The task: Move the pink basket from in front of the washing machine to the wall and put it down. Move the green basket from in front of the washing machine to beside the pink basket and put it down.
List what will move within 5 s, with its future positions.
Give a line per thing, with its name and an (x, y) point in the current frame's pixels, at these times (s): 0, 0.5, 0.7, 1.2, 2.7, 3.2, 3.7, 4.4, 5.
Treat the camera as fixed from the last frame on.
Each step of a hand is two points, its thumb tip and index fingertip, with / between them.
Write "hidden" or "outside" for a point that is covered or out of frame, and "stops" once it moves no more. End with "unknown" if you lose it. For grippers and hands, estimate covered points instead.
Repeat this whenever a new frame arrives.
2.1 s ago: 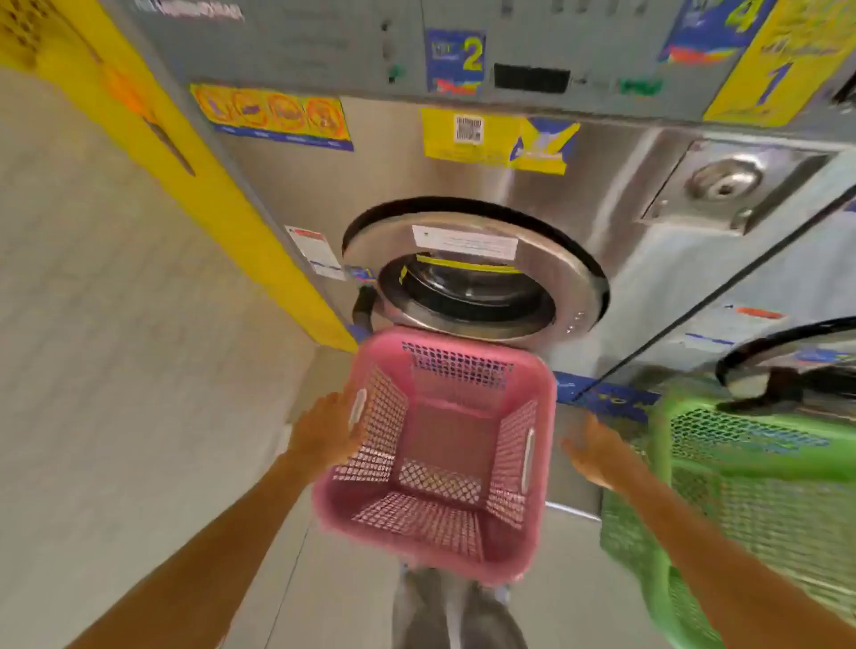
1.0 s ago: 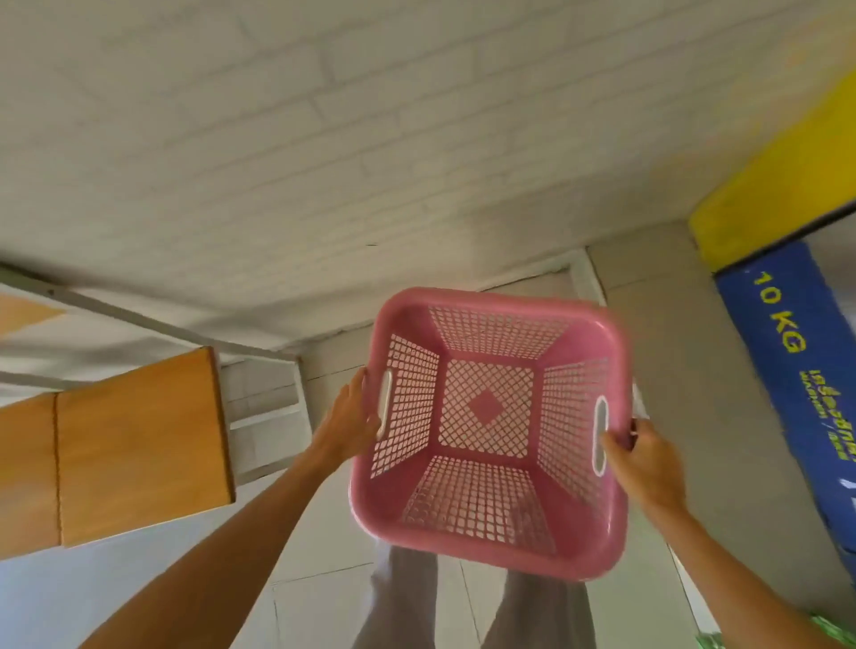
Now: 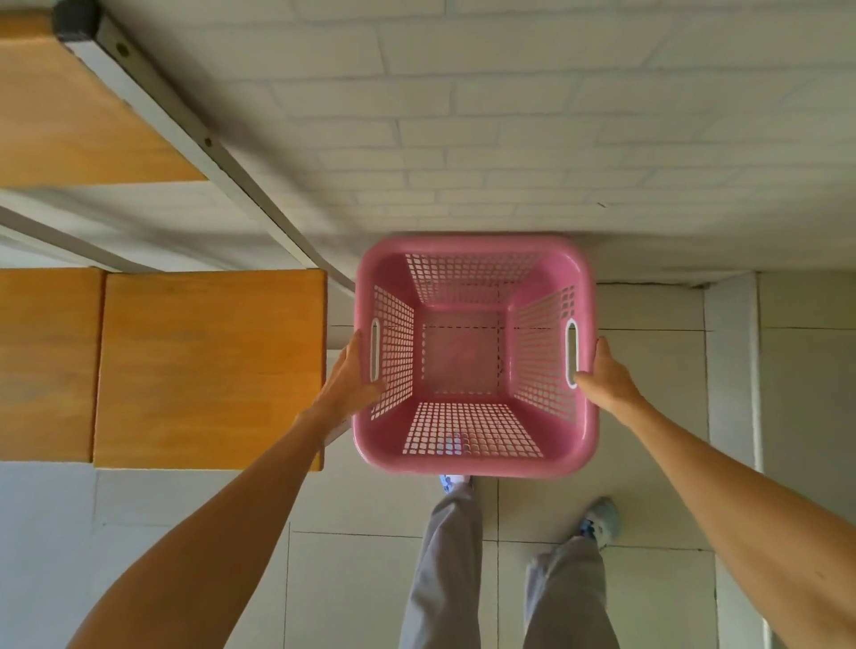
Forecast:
green laundry basket: outside outside outside outside outside outside outside outside (779, 360)
left hand: (395, 378)/(381, 330) (481, 479)/(465, 351) outside/(720, 476) unknown
right hand: (581, 379)/(586, 349) (813, 544)/(814, 489) outside unknown

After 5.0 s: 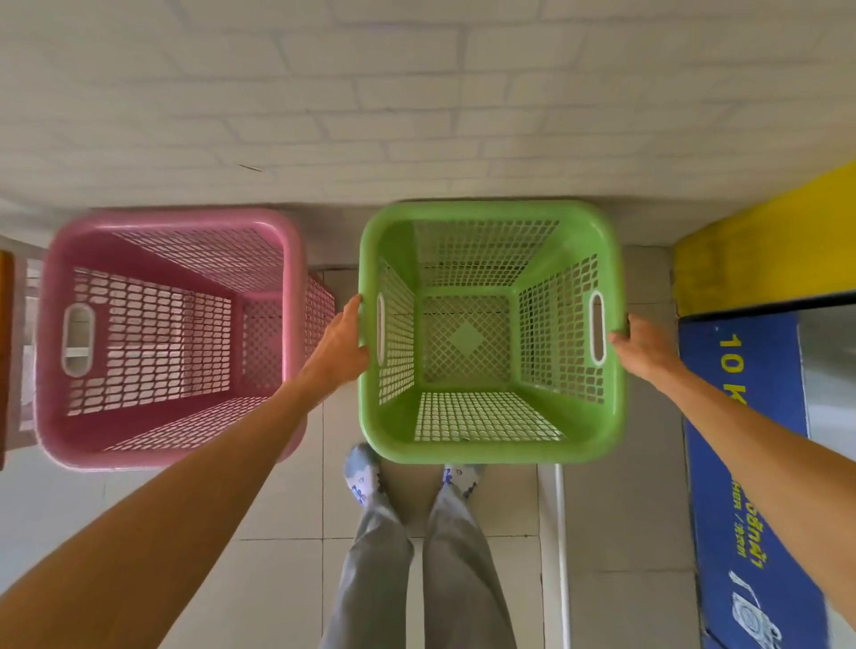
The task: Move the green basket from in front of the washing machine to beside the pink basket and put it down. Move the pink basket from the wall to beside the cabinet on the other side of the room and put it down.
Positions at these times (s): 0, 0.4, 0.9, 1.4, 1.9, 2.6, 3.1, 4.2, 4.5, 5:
pink laundry basket: (181, 337) (181, 337) (195, 340) (189, 353) outside hidden hidden outside outside outside
green laundry basket: (490, 332) (508, 324) stops
left hand: (367, 352)/(360, 300) (313, 350)/(304, 291) (36, 357)/(15, 330) (0, 356)/outside unknown
right hand: (613, 335)/(614, 336) (549, 330)/(588, 300) (281, 336)/(318, 315) (256, 347)/(277, 334) unknown

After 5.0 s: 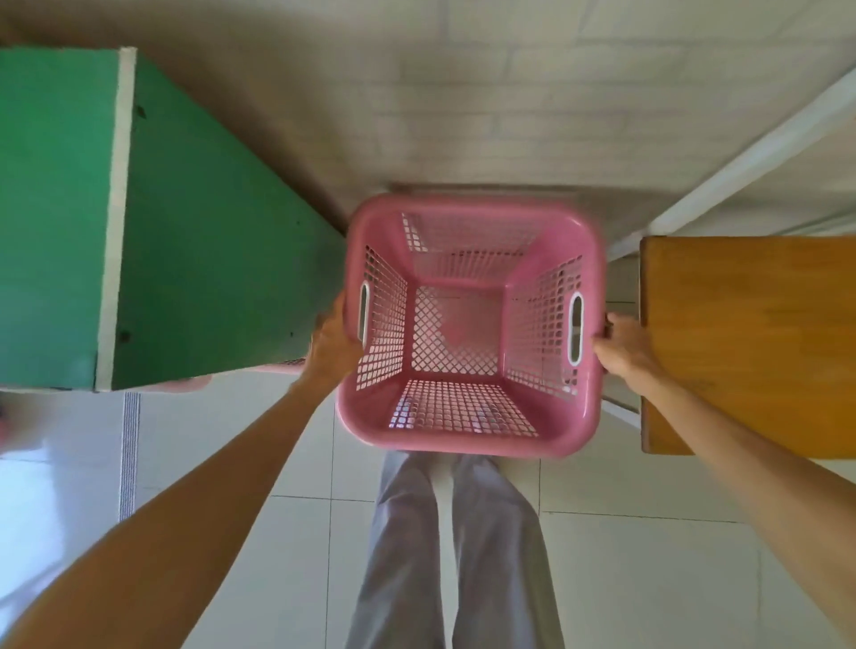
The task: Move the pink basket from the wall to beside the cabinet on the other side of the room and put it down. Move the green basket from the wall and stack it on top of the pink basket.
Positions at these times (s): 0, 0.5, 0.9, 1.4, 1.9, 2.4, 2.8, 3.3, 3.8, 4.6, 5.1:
pink laundry basket: (471, 325) (461, 315) (456, 319) (601, 334) stops
left hand: (356, 338)/(348, 293) (373, 338)/(339, 287) (372, 347)/(356, 301) (669, 545)/(614, 280) unknown
right hand: (592, 340)/(588, 333) (571, 322)/(569, 316) (592, 307)/(607, 293) outside unknown

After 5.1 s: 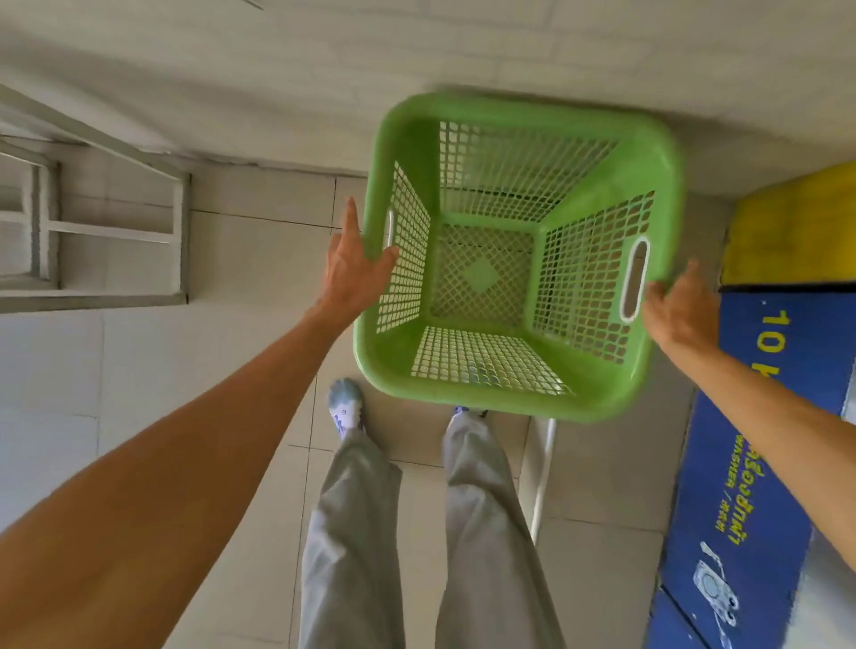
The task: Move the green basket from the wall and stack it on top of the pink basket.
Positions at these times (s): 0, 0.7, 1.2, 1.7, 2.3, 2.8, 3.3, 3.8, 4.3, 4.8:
green laundry basket: (515, 257) outside outside outside hidden hidden outside outside outside outside

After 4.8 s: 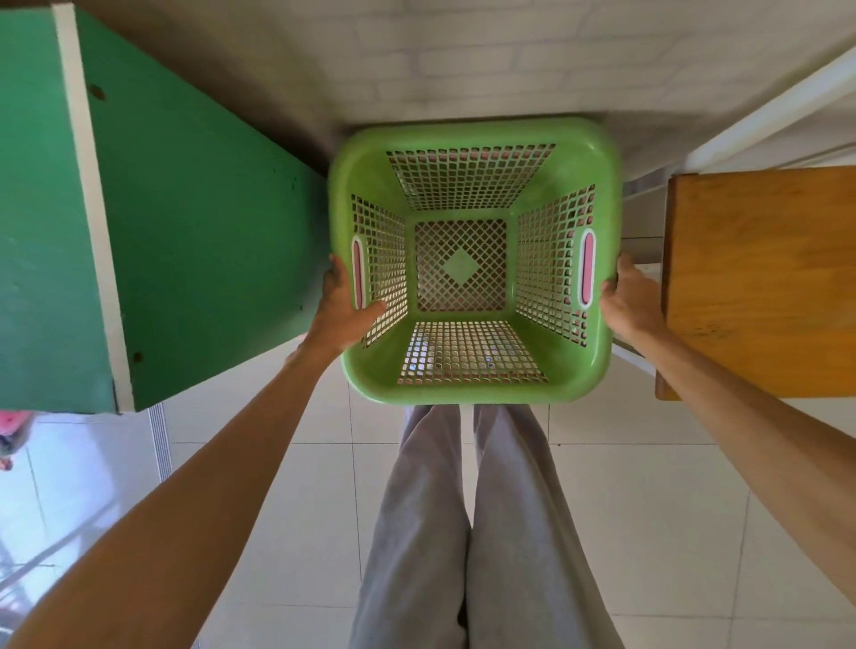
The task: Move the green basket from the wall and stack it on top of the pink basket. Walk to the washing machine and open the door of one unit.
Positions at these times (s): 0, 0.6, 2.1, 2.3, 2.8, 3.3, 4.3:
green laundry basket: (475, 262) (494, 303) (494, 303) (494, 303) hidden hidden hidden
left hand: (388, 305)/(333, 252) (381, 379)/(361, 346) unknown
right hand: (614, 283)/(610, 275) (610, 338)/(632, 279) unknown

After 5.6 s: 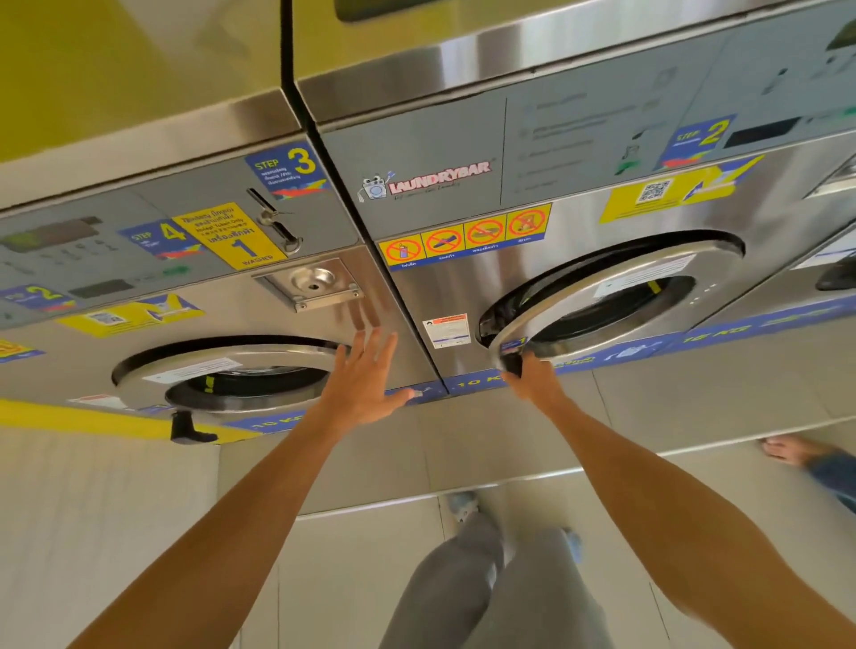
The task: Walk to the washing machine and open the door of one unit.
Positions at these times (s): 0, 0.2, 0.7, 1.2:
round washing machine door: (615, 305) (621, 322) (661, 368) (769, 388)
left hand: (414, 389)/(392, 331) (428, 389)/(411, 333) (468, 373)/(470, 312) (474, 366)/(470, 305)
right hand: (502, 374)/(522, 367) (523, 400)/(534, 380) (645, 512)/(649, 487) (854, 532)/(848, 524)

